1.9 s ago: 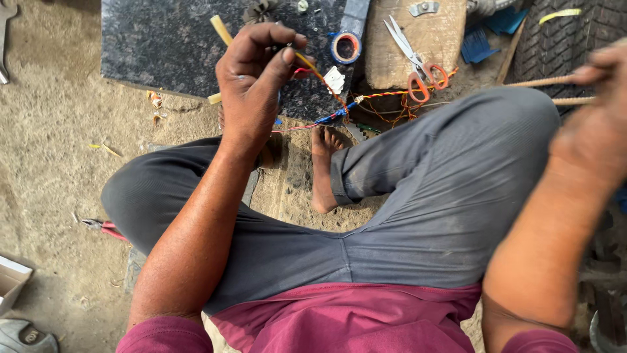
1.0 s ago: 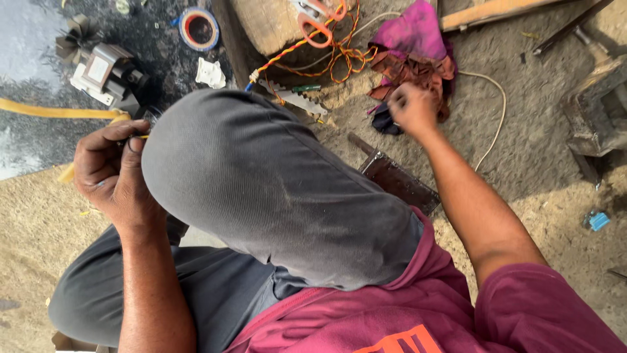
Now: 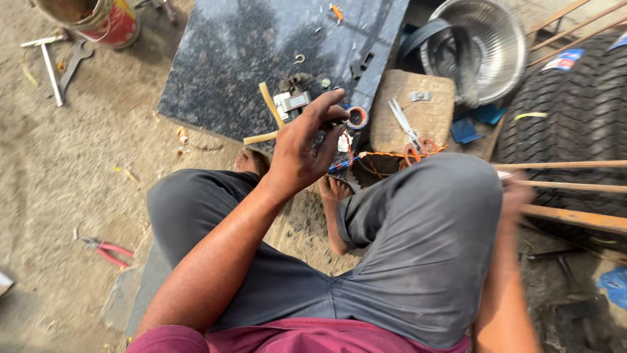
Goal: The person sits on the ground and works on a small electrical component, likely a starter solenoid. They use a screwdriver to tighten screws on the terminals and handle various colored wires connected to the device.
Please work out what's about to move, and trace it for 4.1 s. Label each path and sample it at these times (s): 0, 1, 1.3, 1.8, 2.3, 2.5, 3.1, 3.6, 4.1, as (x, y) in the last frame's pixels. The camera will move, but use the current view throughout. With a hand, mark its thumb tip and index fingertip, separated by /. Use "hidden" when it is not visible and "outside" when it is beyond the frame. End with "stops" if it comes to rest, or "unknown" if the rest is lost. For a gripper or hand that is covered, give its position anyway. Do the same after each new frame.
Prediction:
small black electrical switch with colored wires: (331, 124) (350, 106) (348, 117) (346, 122) (351, 130) (354, 133) (355, 136) stops
green-handled screwdriver: hidden (405, 116) (401, 126) (399, 131) (399, 138) (400, 141) (399, 143) stops
left hand: (339, 127)/(336, 91) (355, 115)/(356, 66) (352, 125)/(353, 78) (347, 130)/(351, 83) (355, 139)/(364, 92) (358, 141)/(368, 95) (357, 144)/(368, 100) stops
right hand: (476, 173)/(479, 164) (370, 110)/(369, 104) (364, 123)/(367, 116) (361, 130)/(362, 123) (365, 139)/(365, 132) (369, 142)/(367, 136) (369, 144)/(367, 137) (369, 146)/(367, 140) (367, 148)/(366, 143)

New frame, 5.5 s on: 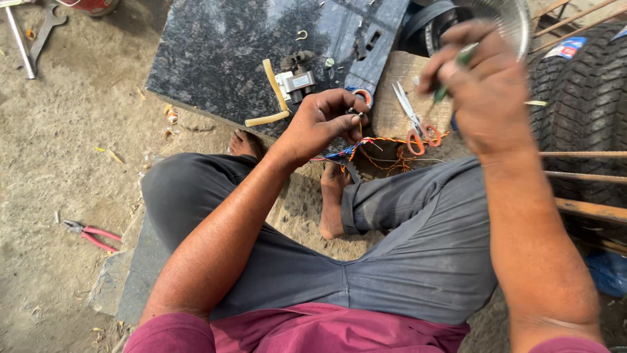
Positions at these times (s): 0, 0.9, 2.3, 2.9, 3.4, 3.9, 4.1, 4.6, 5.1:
small black electrical switch with colored wires: (353, 112) (348, 95) (340, 99) (338, 100) (335, 99) (329, 92) (328, 96) (335, 94) (337, 99)
green-handled screwdriver: (451, 78) (391, 56) (382, 73) (382, 74) (377, 78) (371, 68) (370, 73) (383, 73) (383, 82)
left hand: (357, 117)/(365, 110) (352, 99)/(359, 94) (341, 100)/(347, 97) (339, 102)/(346, 98) (334, 101)/(340, 98) (326, 93)/(333, 90) (324, 96)/(331, 93) (334, 95)/(340, 93) (335, 101)/(341, 99)
right hand: (454, 67)/(460, 42) (387, 55)/(405, 35) (370, 76)/(391, 60) (363, 83)/(385, 60) (357, 83)/(377, 67) (355, 79)/(364, 59) (354, 80)/(367, 64) (364, 76)/(383, 65) (363, 86)/(381, 75)

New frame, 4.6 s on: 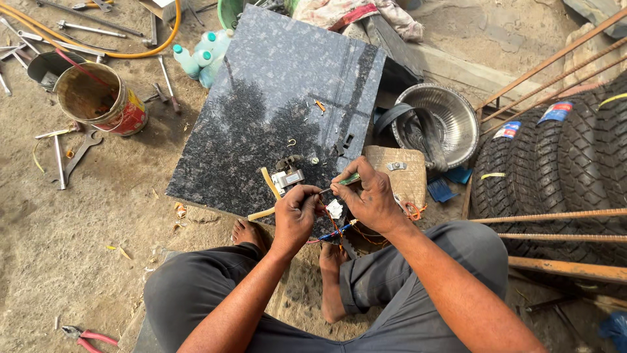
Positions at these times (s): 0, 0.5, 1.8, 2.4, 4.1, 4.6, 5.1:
small black electrical switch with colored wires: (315, 195) (317, 199) (322, 184) (343, 215) (329, 260) (360, 245) (362, 224)
green-handled screwdriver: (346, 181) (347, 187) (361, 181) (407, 226) hidden (515, 286) (391, 224)
left hand: (315, 196)/(320, 194) (316, 201)/(321, 199) (328, 194)/(329, 192) (343, 221)/(349, 210) (330, 265)/(334, 254) (358, 250)/(362, 238) (363, 232)/(368, 216)
right hand: (333, 185)/(345, 176) (333, 191)/(345, 183) (346, 187)/(362, 170) (401, 229)/(403, 220) unknown

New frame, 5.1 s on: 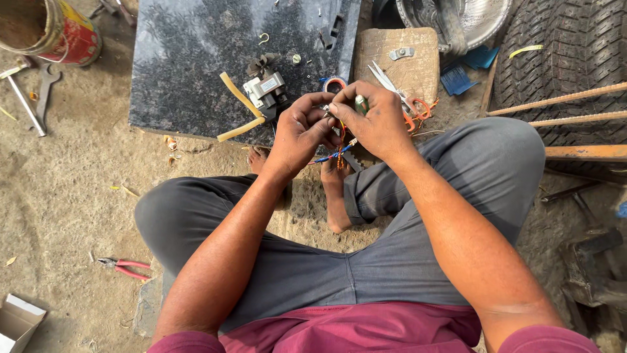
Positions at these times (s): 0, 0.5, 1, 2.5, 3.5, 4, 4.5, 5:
small black electrical switch with colored wires: (326, 110) (313, 98) (314, 106) (333, 110) (331, 114) (331, 102) (332, 107) (334, 108)
left hand: (330, 120)/(335, 99) (316, 104)/(320, 96) (328, 105)/(322, 98) (328, 111)/(328, 100) (325, 111)/(329, 101) (323, 107)/(328, 82) (326, 110)/(328, 99) (331, 110)/(326, 105)

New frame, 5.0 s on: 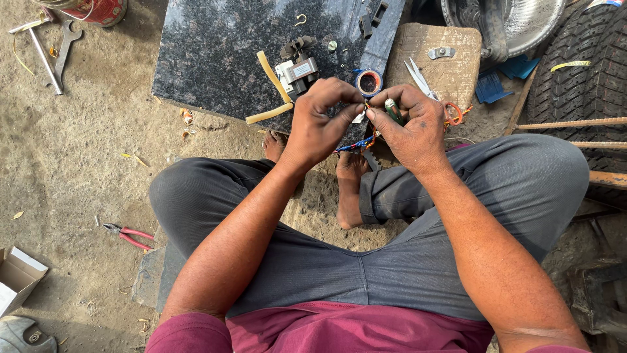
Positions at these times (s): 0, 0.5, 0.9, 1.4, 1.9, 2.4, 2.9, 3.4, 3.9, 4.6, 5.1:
green-handled screwdriver: (393, 111) (391, 113) (392, 114) (389, 116) (389, 120) (393, 118) (387, 121) (403, 110) stops
left hand: (361, 108)/(357, 102) (360, 108)/(362, 105) (364, 109)/(366, 104) (362, 110)/(359, 108) (361, 112)/(360, 106) (363, 117)/(361, 110) (359, 123)/(359, 112) (351, 108)/(351, 91) (353, 97)/(362, 97) (354, 103)/(359, 93) (360, 110)/(366, 98)
right hand: (371, 113)/(376, 106) (369, 114)/(374, 110) (372, 113)/(377, 111) (371, 115)/(377, 109) (370, 116)/(374, 110) (374, 113)/(378, 108) (369, 119)/(373, 114) (379, 112)/(380, 108) (383, 120)/(379, 112) (380, 110)/(381, 106) (384, 107)/(387, 104)

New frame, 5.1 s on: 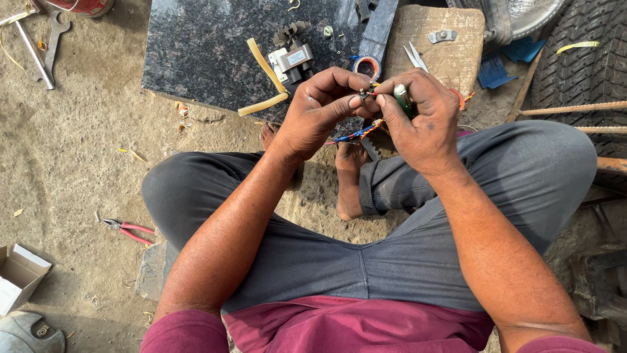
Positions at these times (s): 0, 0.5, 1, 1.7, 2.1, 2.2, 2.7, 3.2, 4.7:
green-handled screwdriver: (404, 100) (397, 102) (394, 104) (380, 114) (376, 118) (377, 120) (394, 111) stops
left hand: (357, 99)/(363, 85) (358, 99)/(362, 83) (361, 107)/(367, 92) (361, 109)/(360, 101) (355, 106)/(362, 94) (357, 105)/(363, 95) (359, 107)/(368, 85) (362, 110)/(371, 86) (364, 110)/(369, 100)
right hand: (382, 95)/(385, 91) (380, 98)/(382, 92) (381, 99)/(383, 94) (369, 111)/(373, 103) (367, 112)/(370, 101) (368, 111)/(371, 102) (373, 105)/(381, 103) (375, 106)/(381, 103) (378, 104)/(384, 104)

